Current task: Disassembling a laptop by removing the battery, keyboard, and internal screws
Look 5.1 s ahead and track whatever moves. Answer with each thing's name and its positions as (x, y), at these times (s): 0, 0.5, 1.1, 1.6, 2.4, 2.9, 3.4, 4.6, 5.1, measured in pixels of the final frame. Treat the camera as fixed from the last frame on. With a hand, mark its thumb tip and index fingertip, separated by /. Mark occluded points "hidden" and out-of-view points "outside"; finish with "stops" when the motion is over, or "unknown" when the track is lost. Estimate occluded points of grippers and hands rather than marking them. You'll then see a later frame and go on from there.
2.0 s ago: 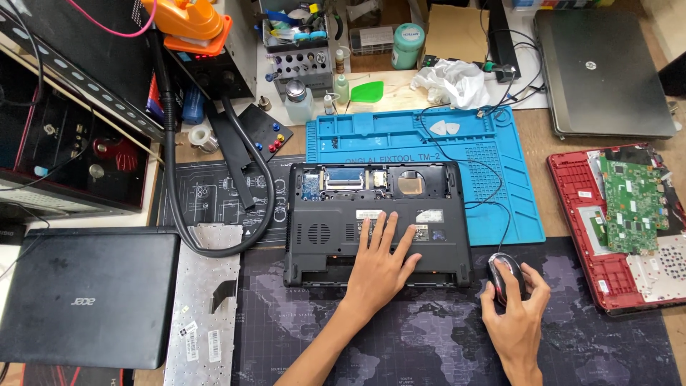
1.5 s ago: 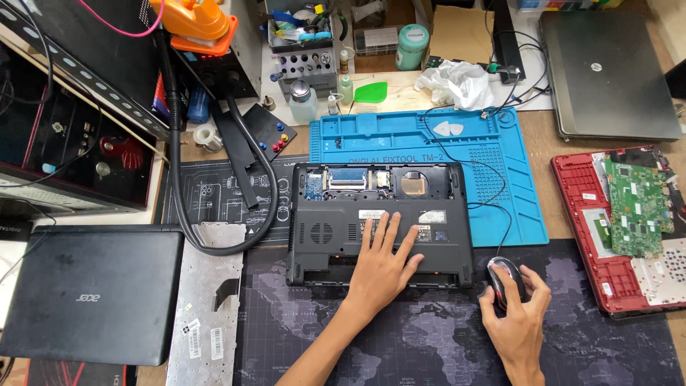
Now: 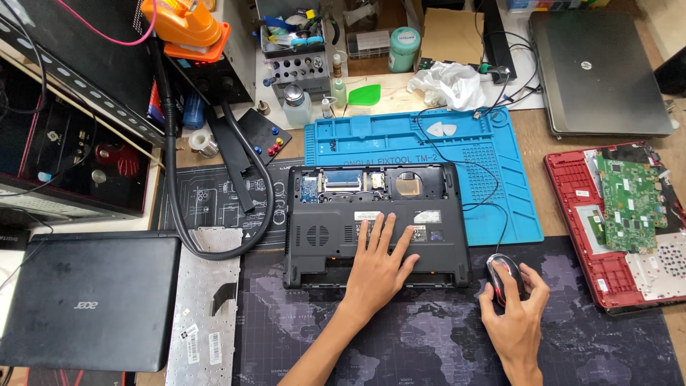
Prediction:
black wired mouse: (506, 279) (506, 279) (526, 274) (523, 273) (529, 273) stops
left hand: (418, 258)/(413, 227) (418, 259)/(412, 228) (340, 234)/(336, 212) (300, 222)/(298, 200) (297, 221)/(298, 202) (297, 221)/(299, 202) (296, 220)/(299, 201) (297, 223)/(297, 204) (283, 174)/(293, 162)
right hand: (491, 289)/(494, 266) (491, 289)/(497, 265) (513, 282)/(516, 258) (496, 272)/(519, 250) (514, 279)/(516, 260) (512, 277)/(517, 257) (512, 276)/(516, 256) (448, 250)/(460, 236) (353, 165)/(342, 155)

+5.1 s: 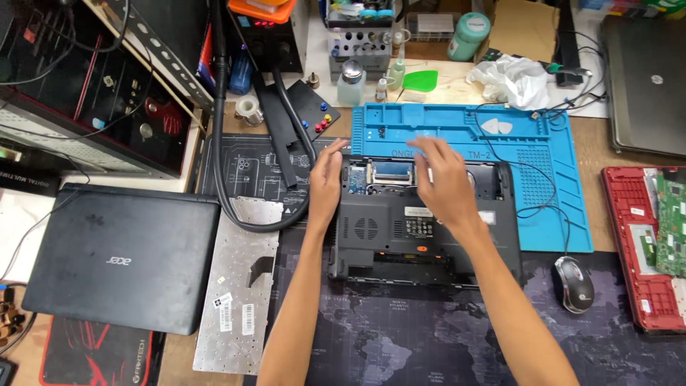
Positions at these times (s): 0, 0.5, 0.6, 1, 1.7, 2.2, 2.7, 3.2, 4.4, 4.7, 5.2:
black laptop with open underside: (426, 221) (426, 221) (426, 221) (426, 221) (425, 224) (416, 206) (422, 206) stops
black screwdriver with blue cap: (337, 51) (337, 53) (343, 48) (499, 117) (532, 268) (511, 257) (430, 198) (336, 224) (321, 219) (313, 228) (313, 230)
left hand: (338, 155)/(349, 144) (328, 150)/(346, 142) (326, 150)/(346, 142) (347, 163)/(351, 149) (347, 221)/(340, 198) (322, 182)/(327, 169) (311, 246)/(314, 228) (314, 247)/(311, 232) (316, 247)/(314, 234) stops
right hand: (415, 156)/(405, 144) (350, 88)/(325, 49) (353, 83)/(334, 40) (479, 120)/(503, 83) (520, 259)/(517, 255) (500, 254)/(507, 252) (416, 202)/(428, 189) (334, 230)/(350, 213) (309, 238)/(314, 220) (299, 243)/(304, 227) (308, 236)/(303, 230)

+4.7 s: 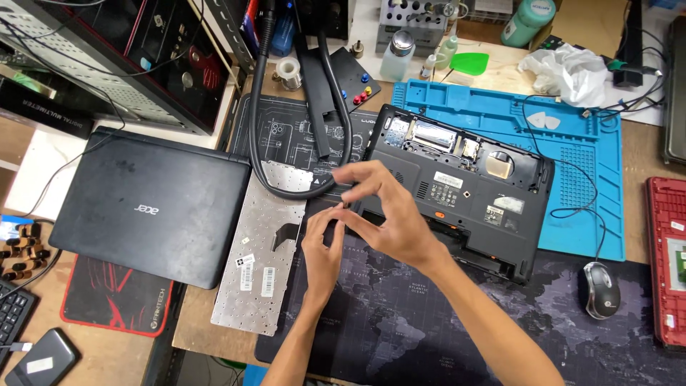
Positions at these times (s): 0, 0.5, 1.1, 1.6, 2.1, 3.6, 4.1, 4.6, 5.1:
black screwdriver with blue cap: (352, 197) (351, 199) (348, 202) (348, 206) (353, 205) outside (682, 181) (676, 188) (665, 185)
left hand: (341, 222)/(341, 209) (344, 220)/(344, 209) (342, 223)/(342, 212) (342, 223)/(343, 212) (347, 221)/(345, 213) (497, 124)/(496, 131) (511, 125)/(505, 127) (505, 121)/(507, 125) (498, 128)/(509, 125)
right hand: (336, 211)/(343, 195) (345, 205)/(343, 197) (339, 213)/(344, 198) (339, 219)/(343, 203) (347, 213)/(344, 204) outside outside outside (673, 186)/outside

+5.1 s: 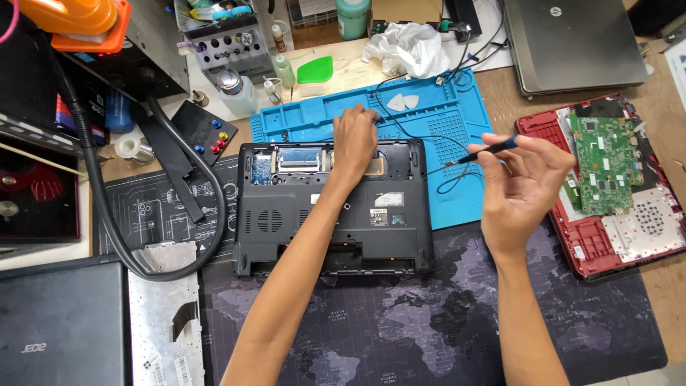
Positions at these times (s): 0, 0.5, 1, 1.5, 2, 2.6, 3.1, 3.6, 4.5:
black screwdriver with blue cap: (477, 154) (459, 152) (458, 150) (448, 146) stops
left hand: (366, 124)/(376, 117) (366, 126)/(374, 122) (366, 127)/(375, 123) (415, 156)/(422, 147) (420, 172)/(421, 167) (419, 173)/(418, 169) stops
right hand: (485, 152)/(521, 146) (466, 145)/(495, 129) (462, 139)/(491, 125) (451, 125)/(477, 122) (450, 128)/(477, 119) (449, 133)/(473, 122) (457, 124)/(474, 120) (446, 134)/(478, 122) (456, 137)/(486, 126)

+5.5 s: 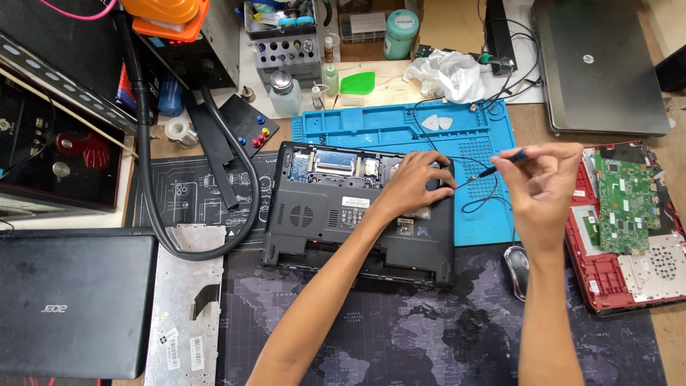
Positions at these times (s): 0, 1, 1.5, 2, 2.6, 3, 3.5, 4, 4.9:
black screwdriver with blue cap: (491, 170) (514, 158) (470, 217) (470, 217) (469, 213) (468, 215) stops
left hand: (454, 192)/(454, 191) (450, 177)/(444, 179) (439, 160)/(439, 161) (423, 136)/(424, 137) (414, 128)/(414, 130) (411, 143)/(413, 138) (416, 152)/(415, 143) (415, 152)/(416, 140) (416, 149)/(413, 136)
right hand: (498, 162)/(534, 151) (530, 150)/(541, 140) (468, 190)/(461, 180) (472, 196)/(465, 184) (469, 198)/(464, 184) stops

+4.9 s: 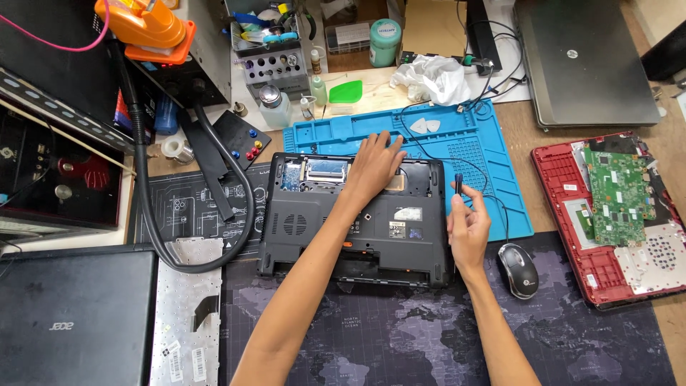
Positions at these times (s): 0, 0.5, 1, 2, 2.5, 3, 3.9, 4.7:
black laptop with open underside: (355, 220) (356, 218) (359, 216) (364, 218) (369, 245) (363, 255) (352, 256) (352, 256)
black screwdriver with blue cap: (458, 218) (468, 239) (412, 330) (401, 317) (434, 195) (361, 179) (366, 145) (456, 173)
left hand: (404, 152)/(401, 138) (370, 176)/(364, 157) (371, 166)/(359, 159) (344, 151)/(325, 163) (298, 265)/(308, 277) (323, 315)/(353, 324) (327, 310)/(348, 317) (344, 255)/(346, 235)
right hand: (457, 198)/(451, 186) (470, 201)/(461, 191) (384, 297)/(364, 301) (396, 285)/(387, 283) (422, 192)/(436, 215) (345, 187)/(372, 190) (362, 151)/(357, 138) (459, 168)/(494, 151)

